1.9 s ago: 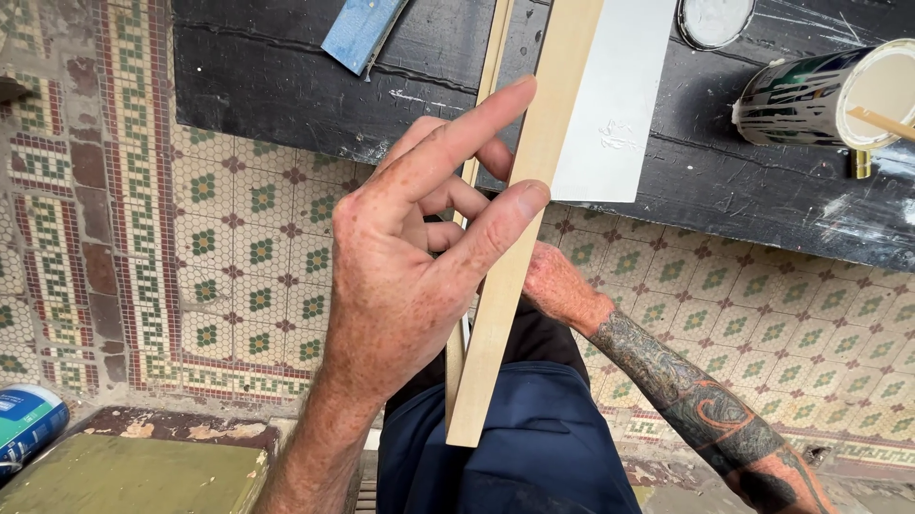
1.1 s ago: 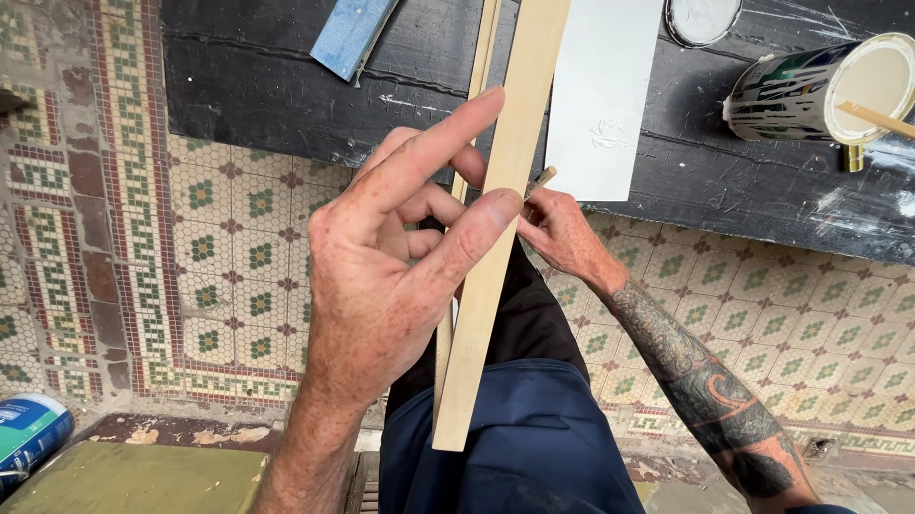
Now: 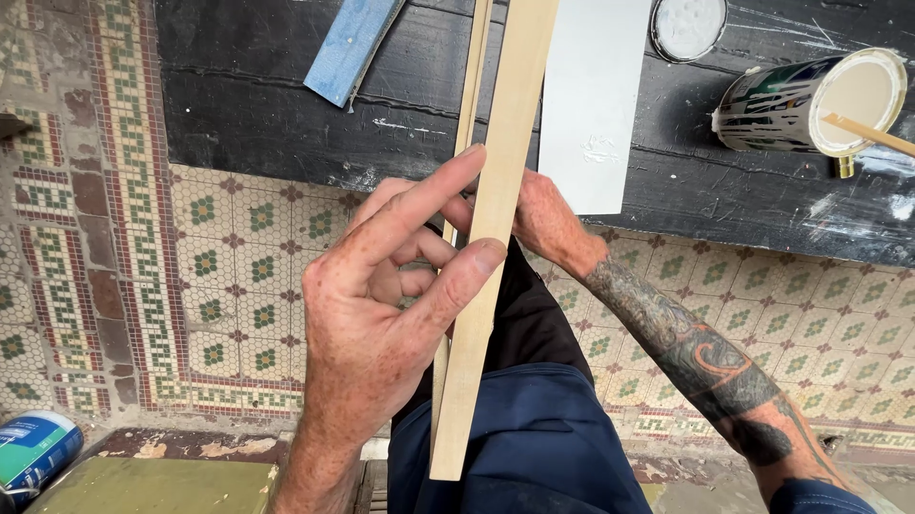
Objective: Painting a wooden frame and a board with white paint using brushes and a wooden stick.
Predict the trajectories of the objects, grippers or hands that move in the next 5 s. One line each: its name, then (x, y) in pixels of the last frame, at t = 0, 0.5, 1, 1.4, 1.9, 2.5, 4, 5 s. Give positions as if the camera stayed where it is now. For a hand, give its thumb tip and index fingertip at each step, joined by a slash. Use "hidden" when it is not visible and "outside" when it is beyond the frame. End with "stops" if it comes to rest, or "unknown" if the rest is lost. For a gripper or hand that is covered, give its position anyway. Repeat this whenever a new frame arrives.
light wooden frame: (497, 193) (500, 185) (501, 176) (496, 174) (496, 174) (492, 163) (507, 28) (526, 23)
foam brush with wooden handle: hidden hidden hidden hidden hidden (632, 177) outside (504, 4)
left hand: (491, 250)/(470, 157) (492, 251)/(474, 160) (491, 255)/(470, 164) (486, 250)/(470, 162) (486, 248)/(469, 160) (480, 252)/(460, 160) (473, 265)/(449, 191) (474, 276)/(470, 206)
right hand: (492, 252)/(493, 242) (481, 192)/(480, 176) (486, 183)/(485, 176) (488, 232)/(491, 231) (469, 236)/(483, 236) (618, 181)/(618, 169) (524, 45)/(517, 20) (530, 52)/(505, 9)

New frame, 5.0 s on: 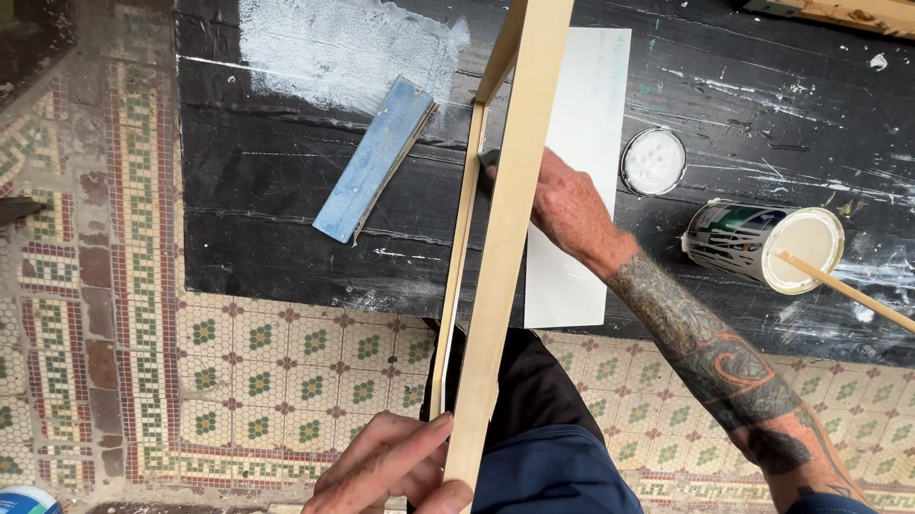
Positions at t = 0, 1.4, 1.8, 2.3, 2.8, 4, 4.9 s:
light wooden frame: (503, 243) (505, 234) (504, 231) (501, 232) (509, 239) (486, 278) (513, 249)
foam brush with wooden handle: (489, 160) (491, 118) (490, 119) (486, 142) (494, 125) (614, 304) (611, 221)
left hand: (460, 470)/(455, 416) (463, 466)/(458, 414) (460, 463)/(455, 414) (453, 462)/(451, 412) (464, 479)/(455, 418) (476, 476)/(445, 400) (482, 472)/(465, 405)
right hand: (513, 196)/(490, 166) (500, 161)/(486, 132) (495, 161)/(486, 134) (500, 173)/(484, 147) (500, 169)/(490, 141) (604, 308)/(606, 292) (616, 217)/(604, 216)

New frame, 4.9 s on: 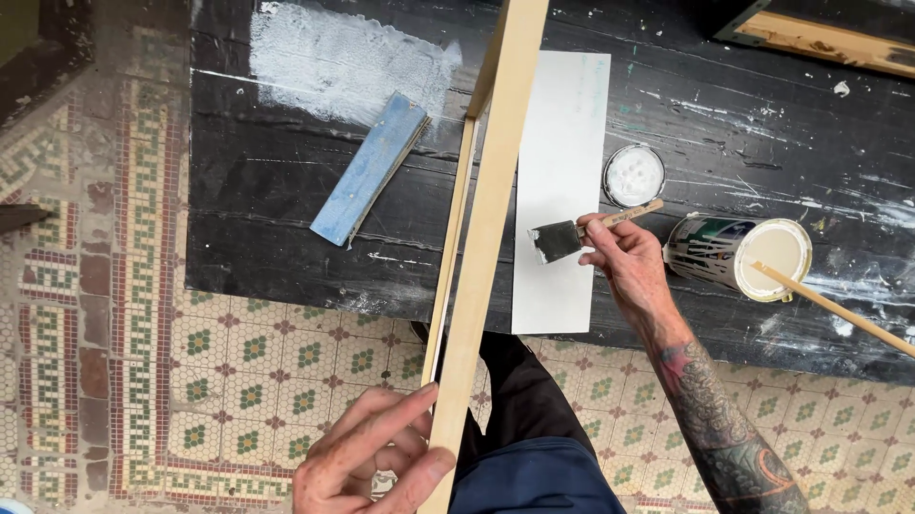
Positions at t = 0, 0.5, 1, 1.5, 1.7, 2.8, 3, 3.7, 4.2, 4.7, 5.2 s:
light wooden frame: (483, 243) (482, 227) (484, 221) (485, 226) (483, 228) (479, 233) (480, 236) (479, 237) (471, 236) (474, 265) (480, 271)
foam brush with wooden handle: (586, 228) (478, 143) (477, 156) (482, 138) (481, 136) (471, 189) (472, 161) (475, 152) (616, 283) (593, 299) (581, 297)
left hand: (450, 450)/(435, 385) (433, 446)/(424, 389) (432, 440)/(430, 384) (428, 439)/(430, 386) (435, 446)/(429, 389) (434, 451)/(423, 388) (434, 455)/(421, 390) (441, 458)/(423, 392) (439, 452)/(426, 387) (456, 452)/(429, 383) (458, 454)/(436, 389)
right hand: (590, 225)/(580, 224) (494, 166)/(483, 146) (486, 178)/(481, 160) (488, 163)/(482, 144) (490, 164)/(482, 142) (479, 197)/(475, 183) (479, 161)/(477, 150) (479, 186)/(474, 166) (606, 285)/(608, 270) (584, 303)/(585, 286) (578, 303)/(573, 287)

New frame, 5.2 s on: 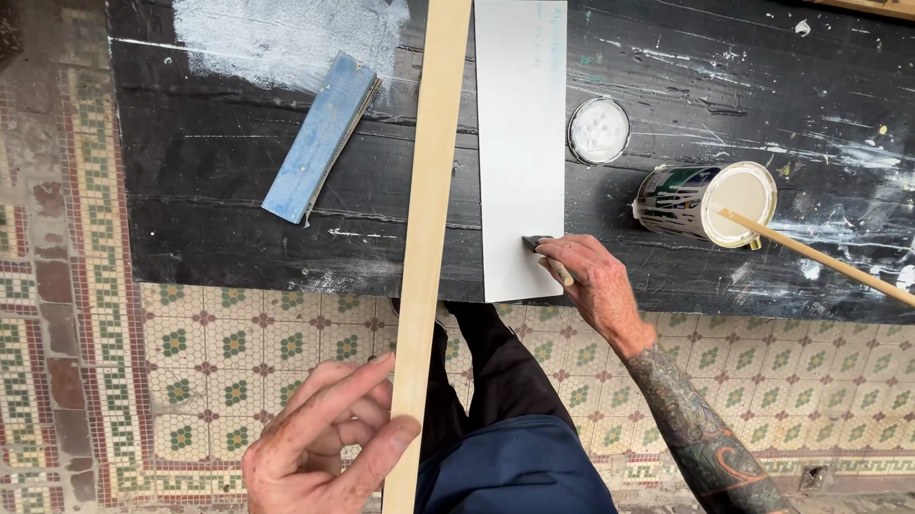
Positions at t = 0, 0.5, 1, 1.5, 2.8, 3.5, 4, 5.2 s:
light wooden frame: (426, 228) (434, 195) (430, 192) (423, 197) (422, 254) (417, 276) (417, 285) (409, 299)
foam brush with wooden handle: (549, 258) (540, 179) (427, 129) (424, 182) (422, 186) (415, 269) (420, 236) (421, 206)
left hand: (415, 421)/(386, 356) (408, 414)/(389, 356) (399, 420)/(377, 361) stops
right hand: (547, 265)/(540, 248) (543, 179)/(537, 175) (442, 158)/(432, 141) (449, 195)/(431, 183) (433, 216)/(425, 196) (436, 280)/(419, 263) (430, 254)/(421, 240) (419, 203)/(430, 194)

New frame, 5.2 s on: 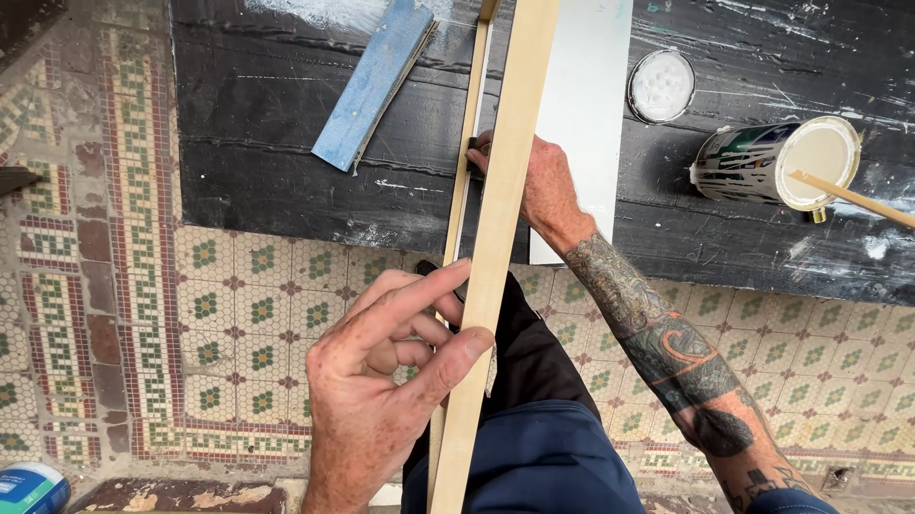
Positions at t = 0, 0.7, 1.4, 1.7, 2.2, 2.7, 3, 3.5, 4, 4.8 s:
light wooden frame: (499, 214) (500, 224) (497, 232) (500, 229) (490, 236) (484, 269) (482, 277) (481, 282) (477, 275) (477, 274)
foam brush with wooden handle: (476, 154) (478, 130) (478, 131) (472, 184) (526, 241) (463, 198) (461, 190) (464, 188) (459, 186) (512, 249)
left hand: (483, 334)/(464, 267) (489, 334)/(467, 267) (486, 332)/(465, 263) (487, 333)/(469, 266) (478, 328)/(459, 259) (478, 326)/(459, 251) stops
right hand: (474, 150)/(485, 142) (475, 121)/(486, 122) (498, 169)/(480, 148) (481, 196)/(473, 187) (493, 251)/(487, 233) (490, 216)/(475, 206) (483, 212)/(474, 203) (483, 202)/(478, 194) (489, 221)/(482, 216) (476, 261)/(474, 248)

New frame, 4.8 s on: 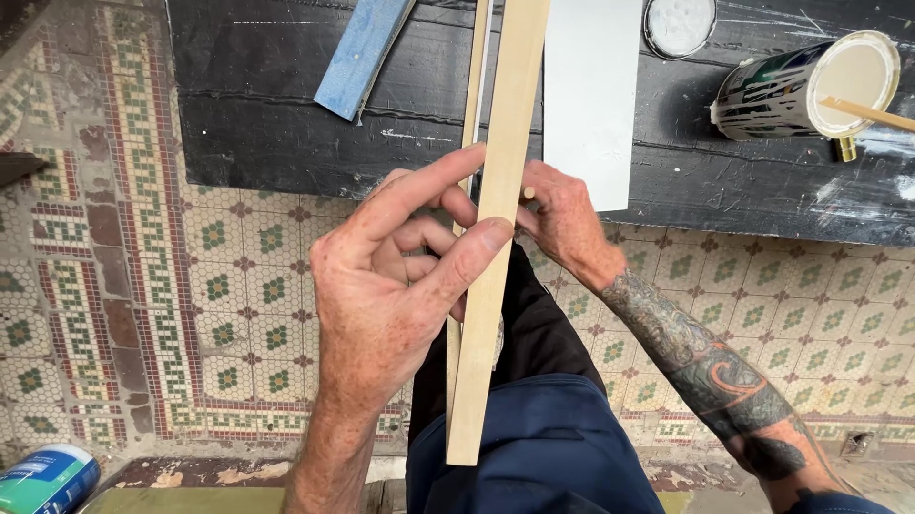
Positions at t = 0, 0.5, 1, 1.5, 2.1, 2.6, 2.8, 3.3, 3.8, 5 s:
light wooden frame: (502, 178) (507, 189) (501, 197) (503, 197) (505, 194) (507, 200) (507, 198) (504, 194) (503, 194) (533, 109)
foam brush with wooden handle: (528, 194) (524, 185) (520, 175) hidden hidden hidden hidden hidden hidden (694, 257)
left hand: (498, 234)/(474, 157) (503, 233)/(481, 155) (501, 232)/(477, 155) (501, 234)/(477, 157) (504, 231)/(481, 153) (502, 232)/(482, 154) (505, 232)/(482, 154) (506, 231)/(481, 154) (502, 231)/(478, 155) (491, 293)/(475, 222)
right hand: (490, 209)/(488, 196) (477, 185)/(480, 175) (507, 165)/(499, 147) (498, 191)/(504, 191) (491, 220)/(493, 216) (488, 228)/(493, 232) (489, 222)/(487, 220) (480, 273)/(474, 263) (480, 246)/(475, 238) (691, 262)/(683, 250)

